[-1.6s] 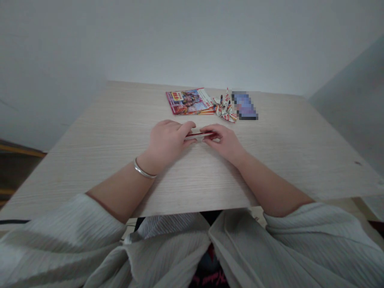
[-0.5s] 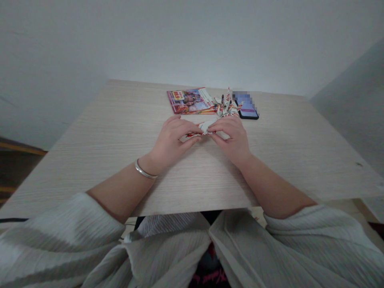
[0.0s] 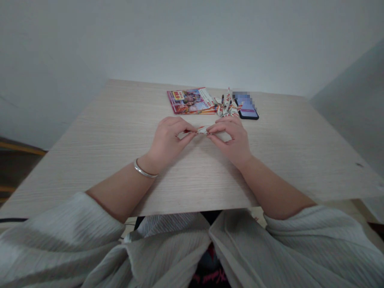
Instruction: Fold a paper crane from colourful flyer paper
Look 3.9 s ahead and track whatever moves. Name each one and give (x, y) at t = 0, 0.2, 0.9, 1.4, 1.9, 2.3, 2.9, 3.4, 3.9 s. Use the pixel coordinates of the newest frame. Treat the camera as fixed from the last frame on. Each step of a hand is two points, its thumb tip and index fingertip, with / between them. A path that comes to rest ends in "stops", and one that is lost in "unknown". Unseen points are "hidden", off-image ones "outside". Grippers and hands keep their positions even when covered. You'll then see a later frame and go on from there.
left hand: (197, 132)/(194, 135) (197, 133)/(195, 135) (200, 136)/(197, 139) (199, 138)/(197, 142) (202, 138)/(197, 141) (201, 138)/(197, 141) (200, 137)/(196, 140) (198, 136)/(195, 138) (193, 144)/(197, 138)
right hand: (208, 134)/(208, 135) (208, 135)/(208, 136) (205, 138)/(203, 141) (205, 140)/(204, 142) (207, 139)/(205, 140) (210, 137)/(208, 139) (211, 138)/(208, 139) (210, 135)/(208, 135) (214, 134)/(215, 117)

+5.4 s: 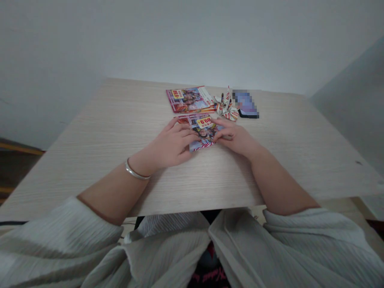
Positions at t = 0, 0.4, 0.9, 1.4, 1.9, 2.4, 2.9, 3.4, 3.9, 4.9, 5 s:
partly folded colourful flyer paper: (201, 132) (201, 137) (202, 136) (202, 137) (203, 137) (203, 140) (202, 140) (199, 136) stops
left hand: (191, 151)/(199, 142) (191, 150)/(198, 146) (197, 151)/(201, 147) (199, 148)/(199, 150) (199, 149)/(200, 149) (200, 150)/(198, 154) (194, 148)/(197, 149) (201, 159)/(201, 150) (198, 156)/(201, 149) stops
right hand: (216, 140)/(213, 143) (217, 145)/(213, 144) (213, 141)/(210, 140) (209, 141)/(209, 139) (223, 138)/(213, 138) (218, 145)/(214, 144) (218, 145)/(215, 144) (212, 143)/(212, 143) (214, 143)/(210, 144) (209, 137)/(212, 137) (208, 136)/(211, 133)

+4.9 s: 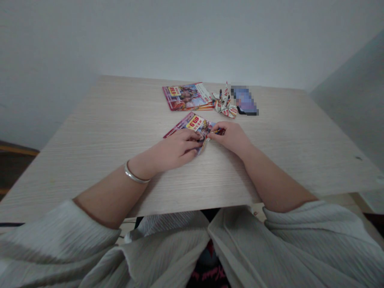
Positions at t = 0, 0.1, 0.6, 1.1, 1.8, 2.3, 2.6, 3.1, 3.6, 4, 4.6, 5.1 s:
left hand: (199, 151)/(203, 150) (199, 153)/(202, 149) (196, 154)/(202, 148) (199, 157)/(202, 132) (202, 147)/(199, 113) (199, 137)/(192, 104) (200, 141)/(195, 108) (202, 141)/(199, 116) (190, 132)/(198, 132) (200, 137)/(199, 126) (201, 143)/(198, 108) (197, 139)/(193, 137)
right hand: (208, 135)/(210, 135) (207, 134)/(210, 131) (205, 136)/(205, 125) (207, 139)/(209, 138) (203, 141)/(202, 138) (195, 146)/(197, 132) (199, 139)/(197, 130) (200, 135)/(199, 130) (200, 136)/(201, 131) (205, 131)/(203, 131) (203, 137)/(202, 123) (204, 134)/(203, 129)

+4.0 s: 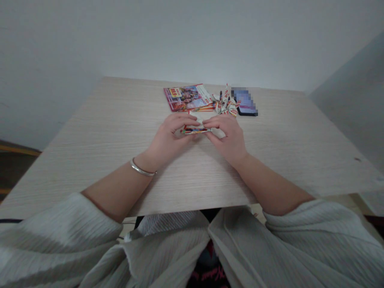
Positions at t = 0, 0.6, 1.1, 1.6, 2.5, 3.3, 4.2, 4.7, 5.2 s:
partly folded colourful flyer paper: (197, 128) (195, 129) (198, 126) (192, 129) (199, 127) (196, 124) (201, 135) (201, 132) (200, 131)
left hand: (200, 136)/(199, 126) (201, 142)/(198, 107) (197, 139)/(193, 136) (195, 136)/(192, 114) (202, 141)/(204, 116) (200, 137)/(192, 103) (200, 137)/(205, 122) (197, 135)/(203, 123) (195, 131)/(193, 131)
right hand: (205, 131)/(203, 130) (204, 137)/(203, 123) (204, 134)/(203, 129) (202, 136)/(202, 138) (203, 134)/(202, 137) (204, 134)/(198, 136) (205, 134)/(206, 131) (209, 126)/(209, 125) (208, 130)/(209, 131)

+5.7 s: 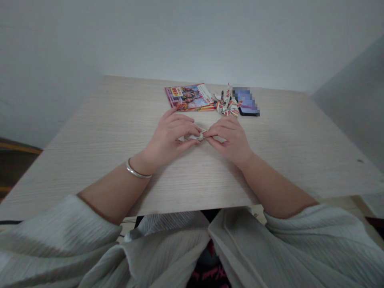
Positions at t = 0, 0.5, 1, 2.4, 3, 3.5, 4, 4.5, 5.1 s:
partly folded colourful flyer paper: (201, 134) (201, 136) (201, 135) (200, 126) (199, 127) (196, 122) (199, 127) (198, 127) (207, 138)
left hand: (201, 140)/(198, 138) (202, 141)/(200, 138) (205, 142)/(198, 143) (191, 129)/(188, 132) (200, 136)/(194, 136) (194, 131)/(188, 131) (193, 129)/(188, 105) (192, 133)/(193, 124) (203, 157)/(207, 146)
right hand: (205, 135)/(204, 139) (203, 137)/(202, 141) (202, 138)/(202, 143) (209, 133)/(209, 138) (203, 135)/(203, 139) (211, 129)/(211, 132) (215, 133)/(212, 135) (219, 130)/(216, 118) (214, 130)/(216, 112)

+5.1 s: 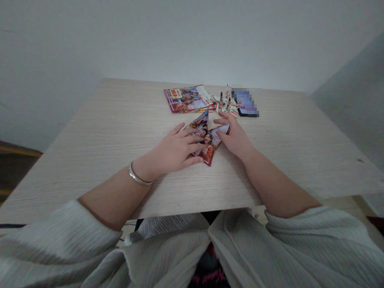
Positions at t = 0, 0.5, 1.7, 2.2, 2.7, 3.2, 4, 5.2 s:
partly folded colourful flyer paper: (207, 140) (203, 145) (198, 140) (197, 138) (198, 145) (197, 148) (198, 141) (198, 136)
left hand: (203, 159)/(207, 148) (192, 140)/(198, 134) (193, 148)/(194, 130) (193, 151)/(195, 125) (196, 139)/(198, 135) (193, 137)/(194, 137) (204, 159)/(197, 136) (192, 154)/(195, 121)
right hand: (213, 131)/(216, 114) (211, 139)/(208, 116) (205, 139)/(204, 137) (209, 134)/(212, 130) (207, 139)/(210, 128) (214, 144)/(201, 141) (206, 143)/(205, 142) (207, 133)/(214, 129)

